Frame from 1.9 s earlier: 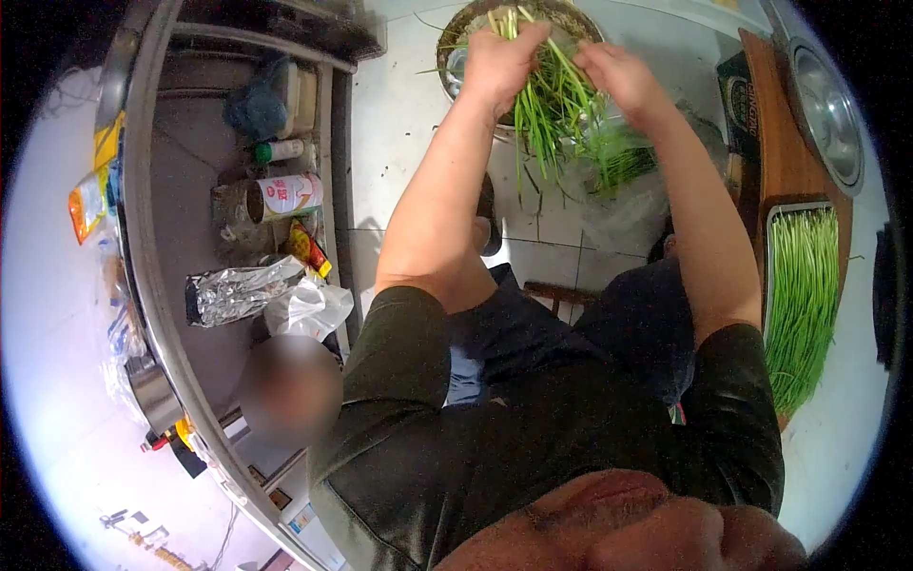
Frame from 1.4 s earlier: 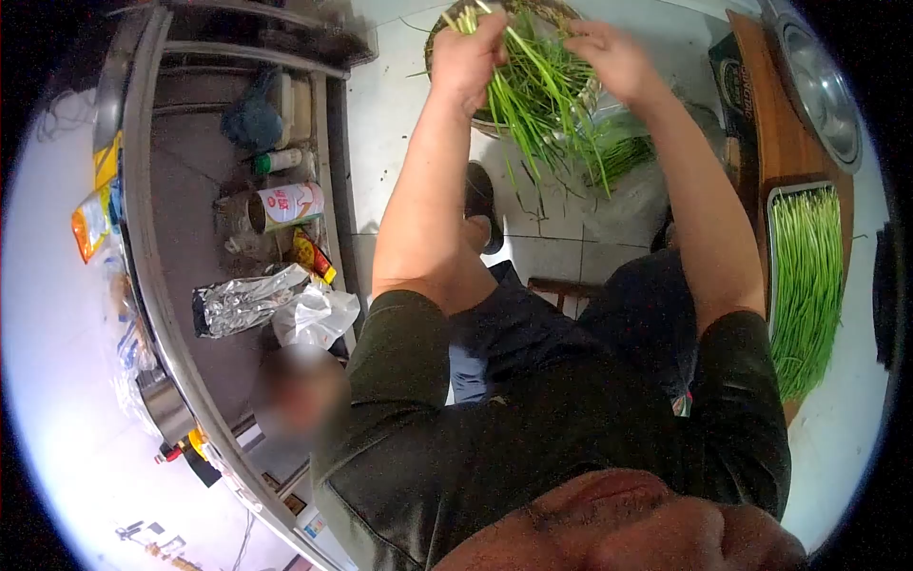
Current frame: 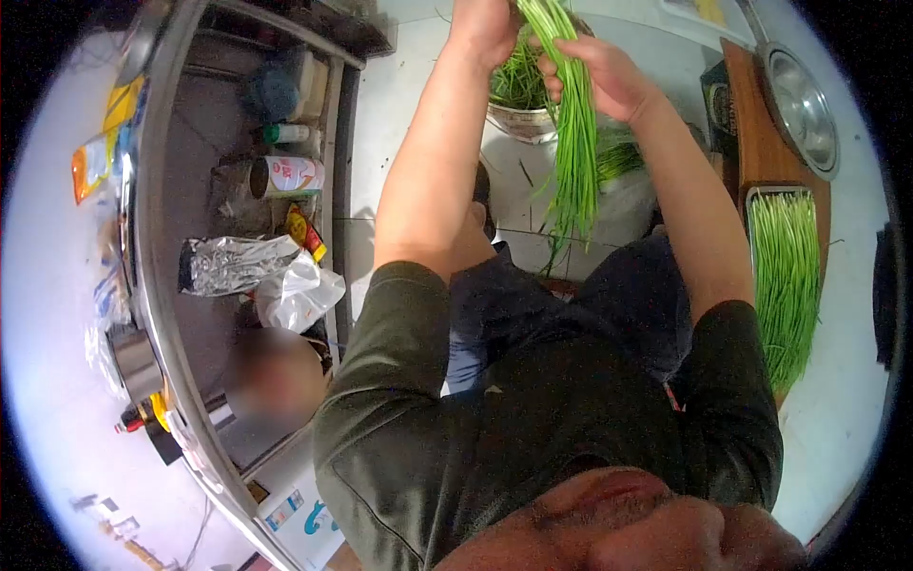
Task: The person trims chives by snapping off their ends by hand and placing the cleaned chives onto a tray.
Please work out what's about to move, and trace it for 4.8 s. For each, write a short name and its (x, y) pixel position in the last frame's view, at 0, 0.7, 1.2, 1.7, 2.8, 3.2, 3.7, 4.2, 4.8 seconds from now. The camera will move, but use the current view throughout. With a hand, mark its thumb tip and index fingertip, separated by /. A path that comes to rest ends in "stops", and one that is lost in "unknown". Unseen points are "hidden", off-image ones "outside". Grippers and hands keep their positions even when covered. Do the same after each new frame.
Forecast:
bunch of green chives: (573, 107) (566, 169) (573, 159) (574, 160) (570, 153) (573, 157) (570, 153) (572, 166) (557, 172)
left hand: outside outside (499, 49)/(468, 4) (517, 68)/(498, 43) (500, 43)/(490, 42) (509, 56)/(498, 53) (454, 25)/(474, 18) (483, 24)/(479, 16) (468, 17)/(472, 24)
right hand: (556, 40)/(530, 44) (544, 87)/(509, 95) (538, 94)/(517, 101) (534, 105)/(527, 105) (519, 121)/(521, 117) (526, 116)/(523, 115) (531, 103)/(516, 107) (528, 104)/(512, 124) (540, 80)/(509, 105)

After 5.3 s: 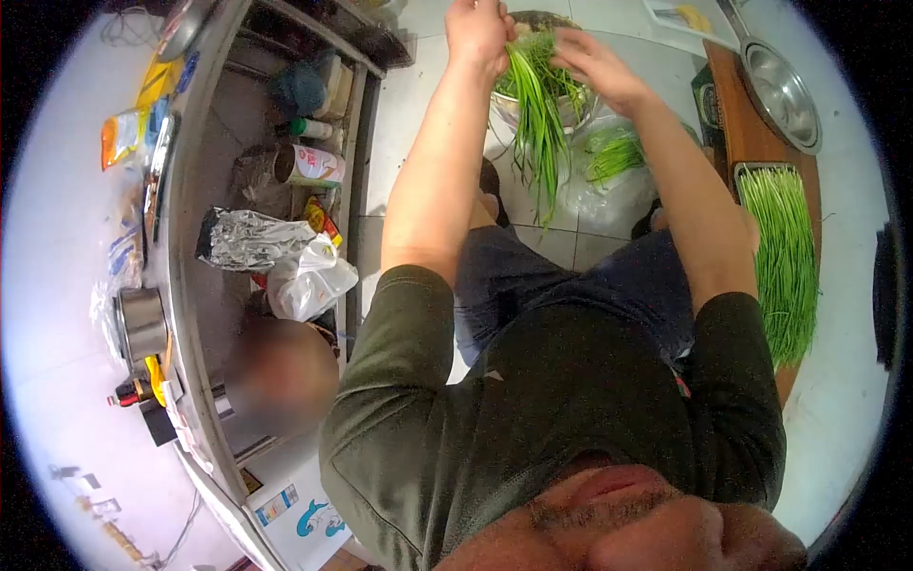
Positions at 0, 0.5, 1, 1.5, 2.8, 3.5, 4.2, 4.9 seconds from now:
bunch of green chives: (536, 114) (572, 96) (583, 97) (571, 87) (873, 257) (791, 246) hidden hidden
left hand: outside outside outside outside (524, 55)/(531, 67) (517, 68)/(521, 75) (542, 83)/(537, 81) (552, 96)/(547, 87)
right hand: (558, 52)/(557, 43) (550, 25)/(537, 25) (558, 32)/(529, 34) (529, 39)/(523, 39) unknown

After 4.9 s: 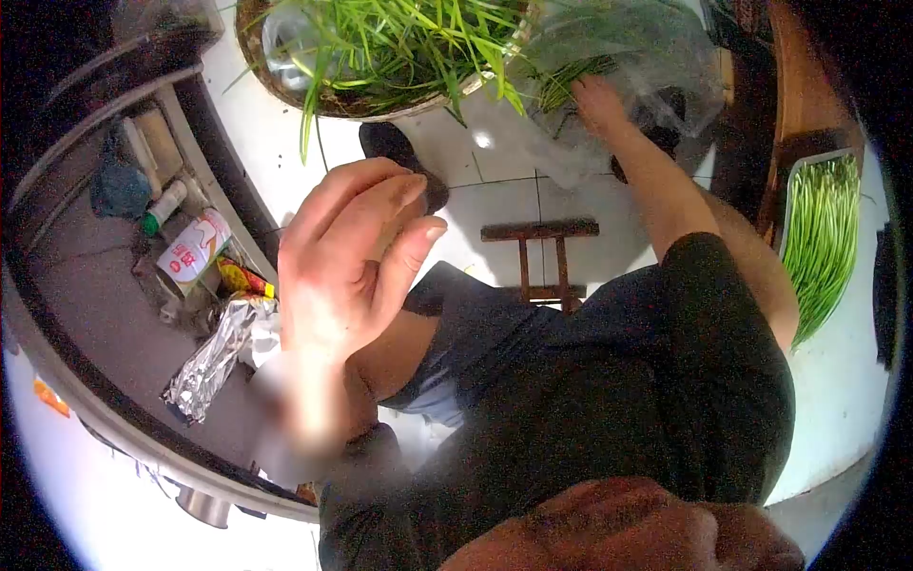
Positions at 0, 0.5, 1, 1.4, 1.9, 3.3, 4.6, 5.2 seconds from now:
bunch of green chives: (571, 81) (573, 85) (582, 94) (599, 103) (576, 287) (455, 163) (492, 170) (491, 134)
left hand: (439, 223)/(414, 188) (443, 217)/(415, 175) (437, 226)/(414, 183) (392, 224)/(385, 189) (587, 334)/(533, 120) (458, 157)/(509, 134) (499, 172)/(545, 122) (332, 45)/(354, 47)
right hand: (582, 111)/(576, 93) (573, 97)/(562, 85) (589, 104)/(573, 93) (609, 108)/(594, 96) (645, 267)/(547, 166) (410, 3)/(381, 41) outside/(346, 7) (390, 82)/(366, 58)

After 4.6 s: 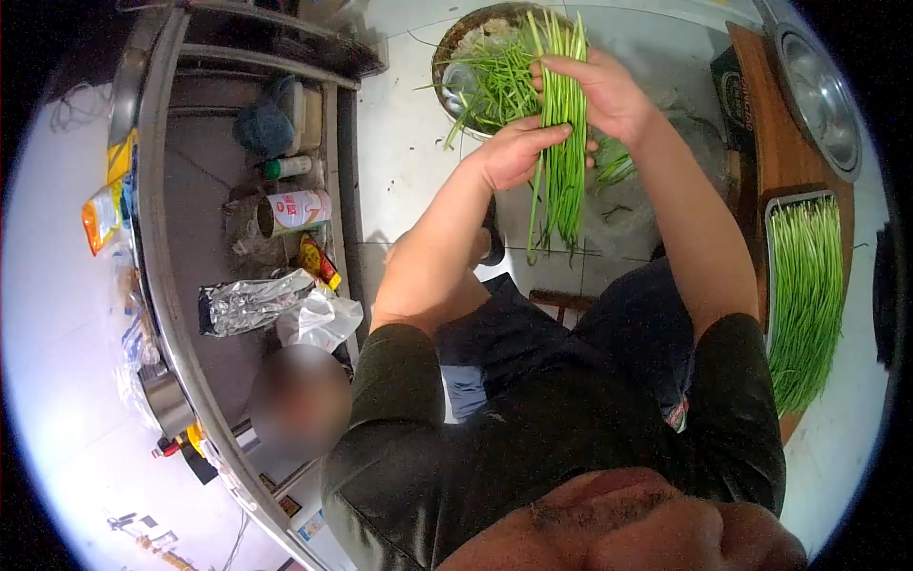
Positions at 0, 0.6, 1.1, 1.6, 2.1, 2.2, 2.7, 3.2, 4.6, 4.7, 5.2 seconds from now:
bunch of green chives: (564, 128) (564, 123) (578, 114) (584, 118) (671, 113) (651, 104) (597, 125) (607, 126) (585, 122) stops
left hand: (566, 126)/(586, 125) (521, 71)/(525, 77) (506, 64)/(517, 63) (523, 70)/(525, 69) (467, 53)/(472, 55) (482, 56)/(485, 58) (537, 73)/(534, 75) (488, 40)/(478, 37) (521, 60)/(525, 72) (536, 67)/(534, 78) (519, 60)/(522, 73)
right hand: (547, 54)/(533, 59) (537, 86)/(527, 83) (536, 85)/(541, 79) (543, 82)/(549, 72) (631, 52)/(637, 55) (613, 60)/(617, 58) (553, 87)/(560, 82) (571, 89)/(578, 92) (551, 82)/(557, 94) (550, 84)/(555, 96) (548, 86)/(554, 103)

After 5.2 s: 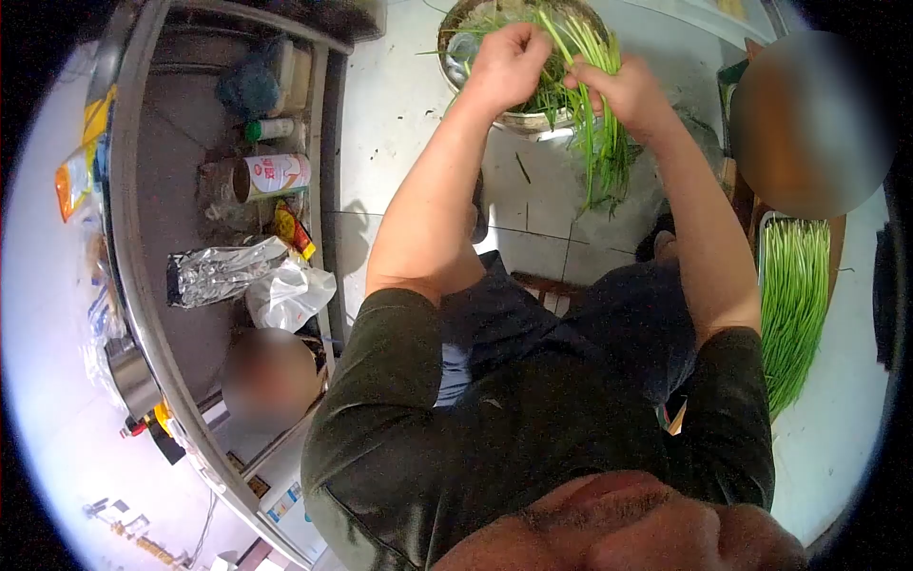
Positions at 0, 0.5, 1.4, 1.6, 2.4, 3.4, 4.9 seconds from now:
left hand: (546, 35)/(545, 48) (563, 49)/(565, 57) (512, 22)/(507, 26) (536, 45)/(524, 39) (534, 29)/(536, 42) (530, 44)/(535, 37) (590, 74)/(584, 72)
right hand: (573, 66)/(574, 84) (582, 65)/(570, 72) (575, 71)/(577, 72) (573, 66)/(578, 63) (566, 70)/(574, 69) (569, 62)/(560, 62) (597, 34)/(568, 47)

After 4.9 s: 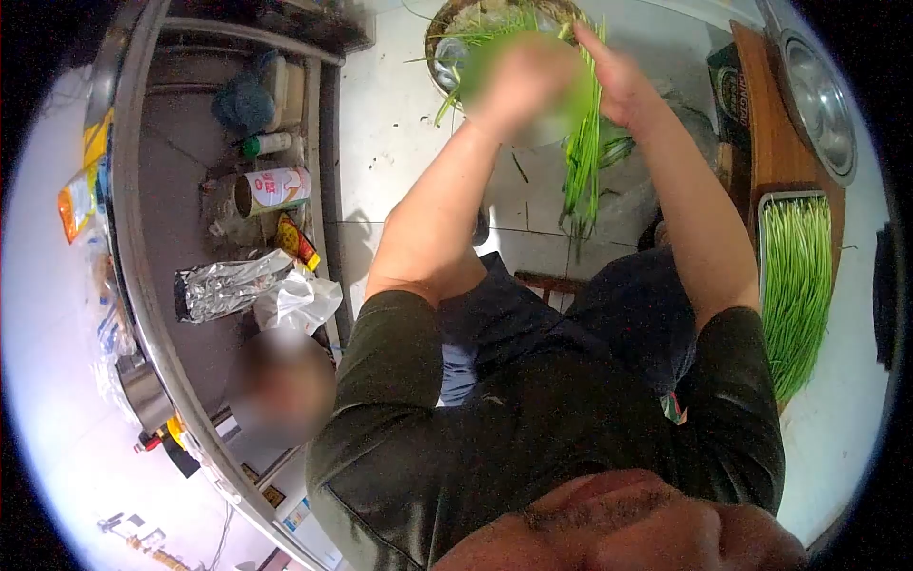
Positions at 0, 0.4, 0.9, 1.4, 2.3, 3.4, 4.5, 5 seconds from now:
bunch of green chives: (586, 121) (581, 119) (580, 121) (639, 104) (576, 122) (580, 112) (589, 111) (629, 102)
a few chive stalks: hidden (540, 60) (525, 72) (461, 42) (550, 74) (528, 68) (514, 68) (501, 51)
left hand: (573, 68)/(568, 67) (574, 63)/(563, 61) (546, 53)/(542, 61) (465, 9)/(464, 11) (578, 84)/(566, 83) (551, 57)/(549, 62) (537, 46)/(532, 53) (519, 33)/(515, 42)
right hand: (577, 28)/(550, 43) (567, 30)/(544, 60) (563, 37)/(554, 64) (624, 30)/(624, 51) (581, 26)/(563, 39) (565, 49)/(549, 48) (574, 45)/(566, 48) (600, 43)/(607, 57)

